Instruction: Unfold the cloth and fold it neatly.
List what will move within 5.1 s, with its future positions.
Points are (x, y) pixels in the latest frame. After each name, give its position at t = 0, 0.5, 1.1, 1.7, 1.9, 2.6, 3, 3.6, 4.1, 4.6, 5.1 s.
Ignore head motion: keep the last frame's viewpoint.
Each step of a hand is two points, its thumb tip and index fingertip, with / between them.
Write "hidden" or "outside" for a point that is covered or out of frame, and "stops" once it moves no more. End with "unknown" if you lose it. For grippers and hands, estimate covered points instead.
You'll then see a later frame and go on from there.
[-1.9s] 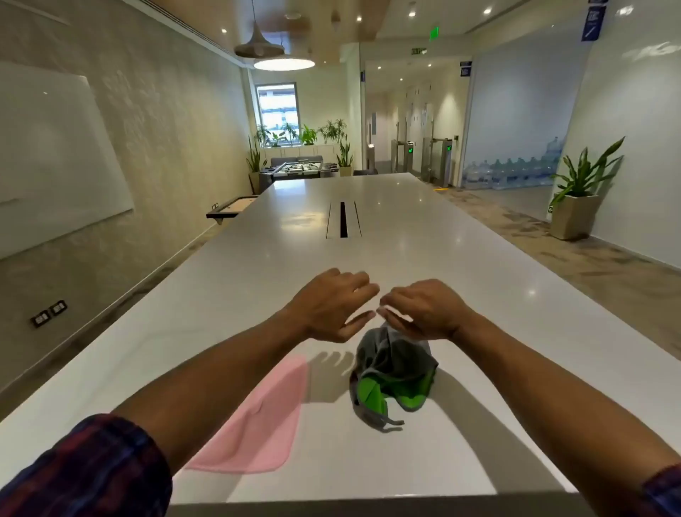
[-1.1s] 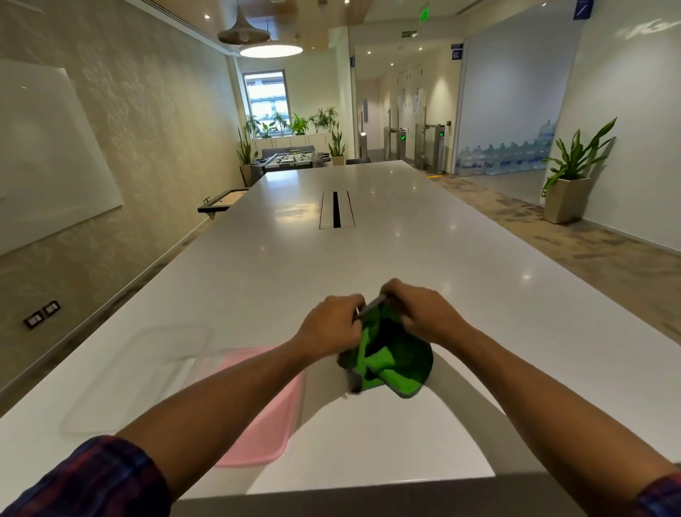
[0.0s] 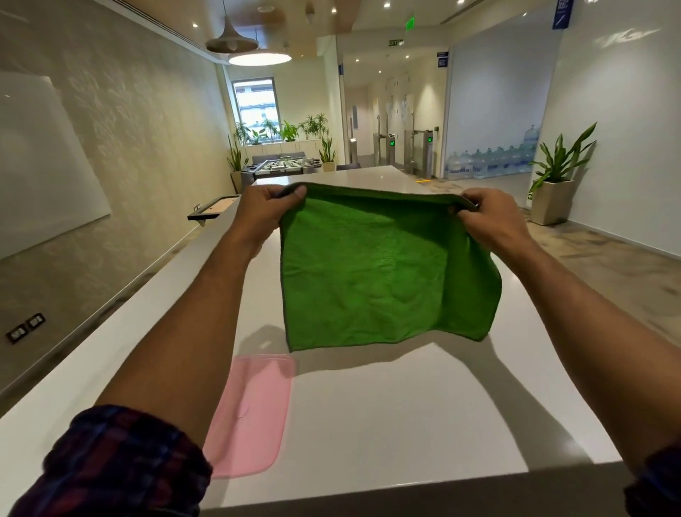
green and grey cloth: (383, 269) (381, 255) (394, 323) (399, 353) (405, 358) (408, 351) (400, 343) (393, 356) (375, 362) (375, 360) (368, 347)
left hand: (305, 193)/(303, 196) (295, 209)/(303, 221) (307, 326)/(308, 331) (335, 358)/(324, 373) (344, 372)/(321, 385) (403, 363)/(388, 317) (442, 394)/(425, 350) (386, 319)/(373, 306) (346, 303)/(334, 304) (346, 319)/(346, 323) (327, 314)/(336, 308)
right hand: (457, 208)/(450, 205) (472, 211)/(460, 211) (470, 319)/(465, 313) (498, 375)/(494, 369) (483, 369)/(505, 374) (477, 321)/(483, 325) (459, 319)/(477, 323) (435, 291)/(434, 279) (353, 334)/(346, 299) (360, 353)/(369, 343) (346, 378)/(351, 367)

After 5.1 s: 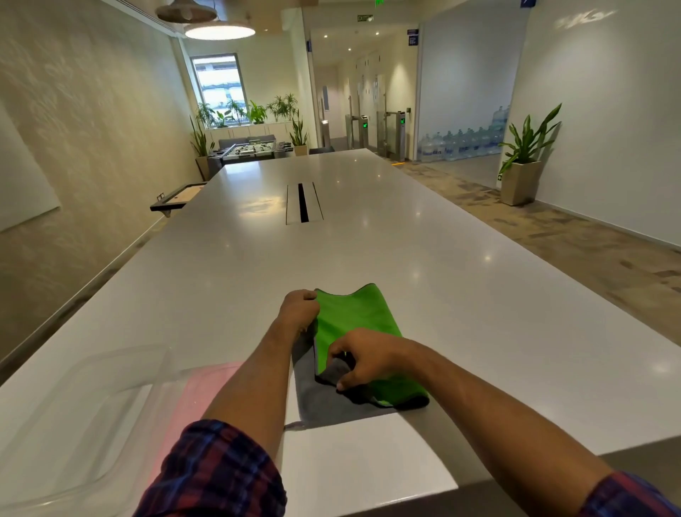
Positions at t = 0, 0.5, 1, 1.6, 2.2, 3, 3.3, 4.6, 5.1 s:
green and grey cloth: (356, 346) (347, 346) (342, 348) (342, 358) (350, 358) (333, 339) (342, 330) (330, 321) (330, 323)
left hand: (310, 312)/(319, 304) (297, 312)/(300, 312) (293, 331)/(289, 322) (333, 332)/(311, 315) (338, 334)/(312, 315) (339, 314)/(333, 327) (330, 338)/(326, 320) (290, 311)/(286, 311) (282, 318)/(280, 297)
right hand: (336, 383)/(340, 370) (329, 387)/(333, 377) (315, 431)/(303, 412) (345, 344)/(356, 319) (364, 341)/(384, 320) (337, 351)/(327, 338) (335, 299)/(328, 289) (354, 291)/(367, 287) (356, 295)/(353, 285)

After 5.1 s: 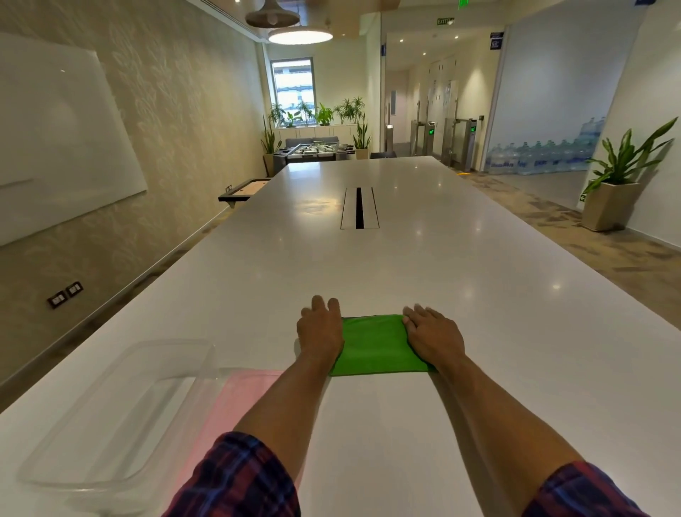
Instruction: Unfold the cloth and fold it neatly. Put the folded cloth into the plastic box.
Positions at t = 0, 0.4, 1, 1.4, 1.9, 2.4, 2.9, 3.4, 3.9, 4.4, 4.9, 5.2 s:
green and grey cloth: (376, 344) (384, 347) (385, 358) (355, 358) (342, 357) (345, 364) (307, 350) (124, 404) (20, 489) (74, 484) outside outside
left hand: (326, 331)/(327, 307) (363, 323)/(350, 305) (362, 338)/(347, 324) (336, 327)/(345, 338) (335, 349)/(353, 323) (338, 349)/(333, 326) (329, 298)/(301, 302) (215, 315)/(187, 314) (131, 395)/(125, 382) (159, 402)/(156, 393) (174, 343)/(169, 337) (243, 342)/(241, 334)
right hand: (408, 318)/(406, 306) (416, 315)/(430, 329) (396, 328)/(411, 322) (365, 358)/(352, 332) (338, 379)/(331, 358) (364, 348)/(378, 353) (338, 325)/(350, 310) (243, 312)/(244, 308) (167, 371)/(170, 364) (158, 401)/(171, 397) (193, 335)/(183, 327) (256, 366)/(271, 349)

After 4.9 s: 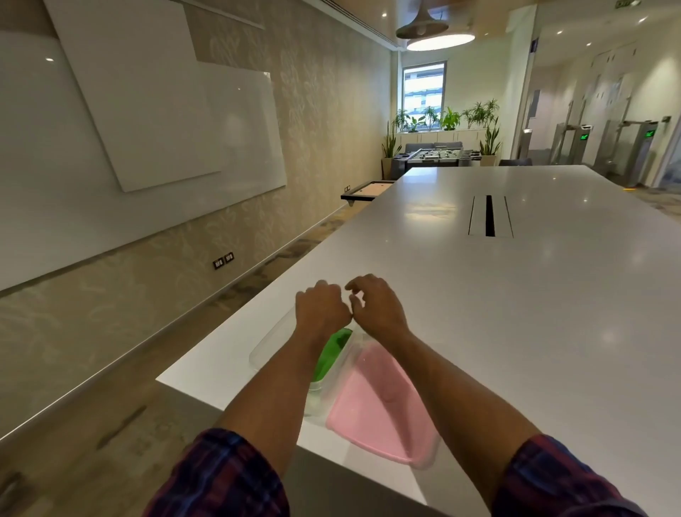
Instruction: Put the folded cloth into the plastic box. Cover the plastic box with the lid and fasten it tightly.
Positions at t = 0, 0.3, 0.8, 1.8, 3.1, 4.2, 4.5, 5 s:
pink plastic lid: (381, 403) (381, 403) (405, 405) (357, 277) (325, 322) (315, 333) stops
left hand: (340, 301)/(334, 296) (393, 312)/(389, 305) (399, 364)/(399, 358) (361, 255)/(349, 266) (300, 304)/(280, 314) (287, 308)/(272, 320) (288, 308)/(275, 322) (286, 319)/(279, 327)
right hand: (355, 298)/(348, 290) (395, 336)/(408, 326) (437, 356)/(435, 353) (382, 266)/(364, 258) (309, 386)/(310, 340) (316, 376)/(304, 356) (308, 369)/(302, 353) (357, 303)/(364, 317)

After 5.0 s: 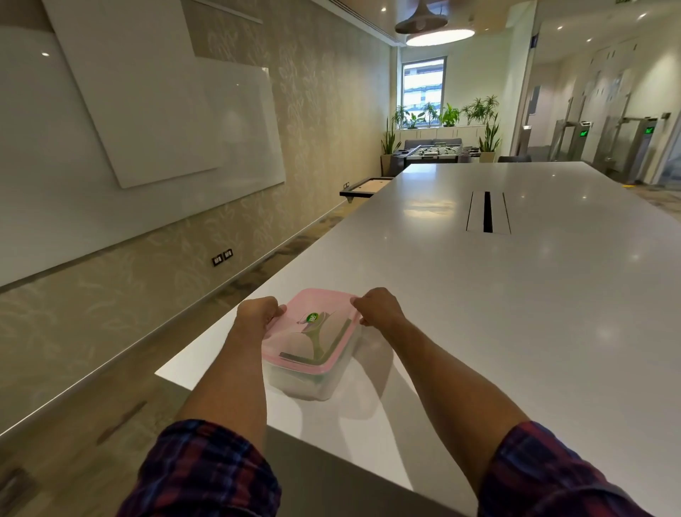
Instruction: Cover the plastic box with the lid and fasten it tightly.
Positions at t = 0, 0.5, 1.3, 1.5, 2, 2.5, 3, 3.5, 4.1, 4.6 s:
green and grey cloth: (310, 350) (310, 350) (310, 350) (310, 350) (310, 350) (310, 350) (310, 350) (350, 322) (401, 277) (405, 279)
clear plastic box: (311, 349) (311, 349) (311, 349) (311, 349) (311, 349) (311, 349) (311, 349) (354, 314) (404, 274) (406, 272)
pink plastic lid: (311, 327) (311, 328) (310, 332) (309, 332) (311, 329) (310, 328) (315, 326) (357, 295) (405, 258) (407, 257)
left hand: (284, 313)/(277, 321) (283, 315)/(283, 321) (284, 306)/(286, 313) (284, 306)/(285, 316) (289, 303)/(275, 321) (280, 305)/(253, 335) (285, 305)/(265, 332) (327, 278)/(311, 300) (375, 268)/(372, 275) (389, 274)/(375, 266)
right hand: (354, 298)/(361, 311) (355, 297)/(364, 313) (306, 300)/(305, 289) (302, 299)/(305, 289) (310, 379)/(305, 348) (310, 380)/(307, 352) (319, 372)/(327, 326) (365, 325)/(378, 302) (417, 275)/(420, 266) (433, 282)/(424, 270)

